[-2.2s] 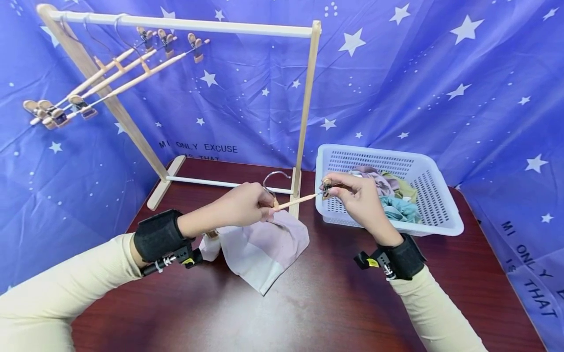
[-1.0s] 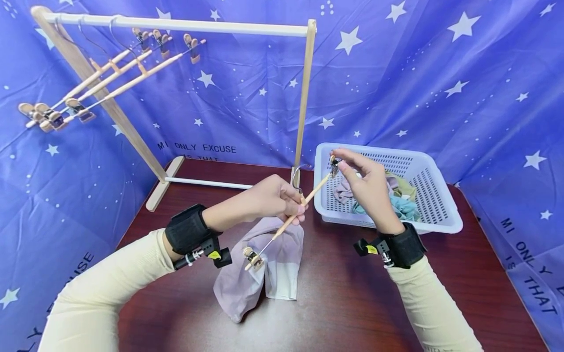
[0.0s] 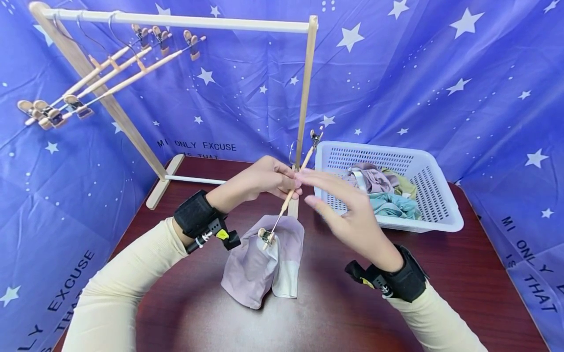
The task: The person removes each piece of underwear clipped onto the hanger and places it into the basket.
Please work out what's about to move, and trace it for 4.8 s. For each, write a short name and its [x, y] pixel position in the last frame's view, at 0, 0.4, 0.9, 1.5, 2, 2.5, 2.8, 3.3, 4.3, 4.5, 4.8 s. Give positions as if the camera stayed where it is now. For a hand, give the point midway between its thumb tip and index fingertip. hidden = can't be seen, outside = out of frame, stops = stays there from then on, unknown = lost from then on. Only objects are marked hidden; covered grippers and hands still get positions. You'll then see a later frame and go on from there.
wooden clip hanger: [296, 183] [298, 181] [301, 184] [302, 187] stops
left hand: [308, 184] [311, 187] [313, 188] [314, 192] stops
right hand: [311, 190] [280, 231] [271, 242] [273, 250] stops

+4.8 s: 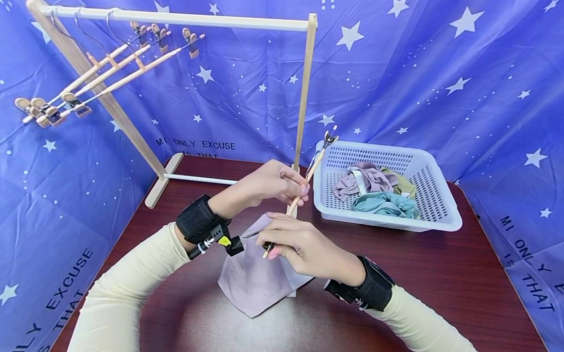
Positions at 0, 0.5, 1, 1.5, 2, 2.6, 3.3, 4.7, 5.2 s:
wooden clip hanger: [303, 187] [301, 185] [300, 183] [295, 182] [287, 177] [277, 176] [269, 177] [262, 183] [260, 184]
pale pink underwear: [259, 272] [259, 272] [259, 272] [259, 272] [259, 272] [259, 272] [259, 272] [257, 265] [258, 259]
left hand: [315, 192] [313, 191] [310, 191] [306, 189] [297, 184] [288, 180] [281, 180] [273, 187] [272, 187]
right hand: [270, 251] [266, 253] [264, 249] [272, 244] [278, 237] [276, 240] [269, 253] [269, 266] [273, 255]

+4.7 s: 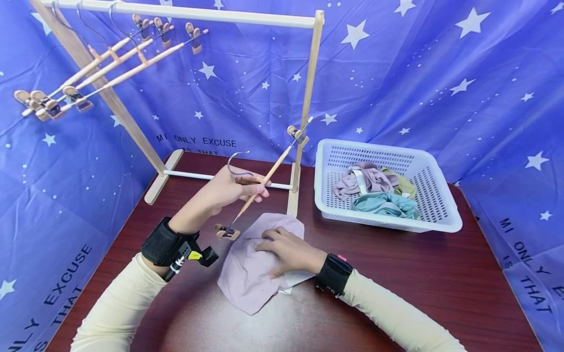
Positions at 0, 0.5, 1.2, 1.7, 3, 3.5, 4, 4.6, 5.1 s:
pale pink underwear: [259, 264] [260, 258] [263, 249] [277, 241] [358, 162] [358, 168] [352, 171] [345, 178] [341, 182]
right hand: [270, 265] [274, 253] [274, 236] [282, 222] [373, 142] [370, 146] [361, 152] [352, 161] [345, 167]

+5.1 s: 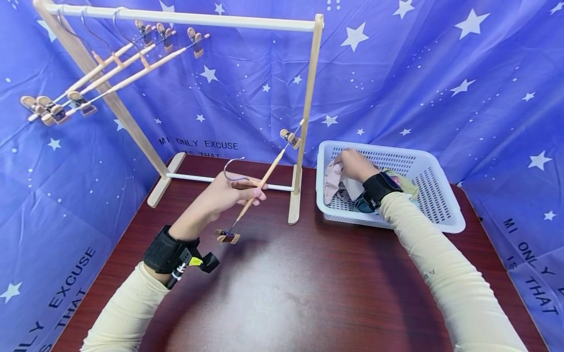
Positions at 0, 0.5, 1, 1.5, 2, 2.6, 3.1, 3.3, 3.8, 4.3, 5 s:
wooden clip hanger: [261, 186] [261, 185] [261, 186] [250, 177] [228, 167] [206, 138] [191, 104] [184, 84] [172, 66] [171, 70] [169, 74]
left hand: [271, 189] [271, 189] [270, 189] [260, 181] [242, 167] [218, 140] [202, 105] [193, 85] [183, 65] [180, 66] [180, 69]
right hand: [346, 169] [343, 178] [343, 180] [341, 165] [324, 135] [311, 118] stops

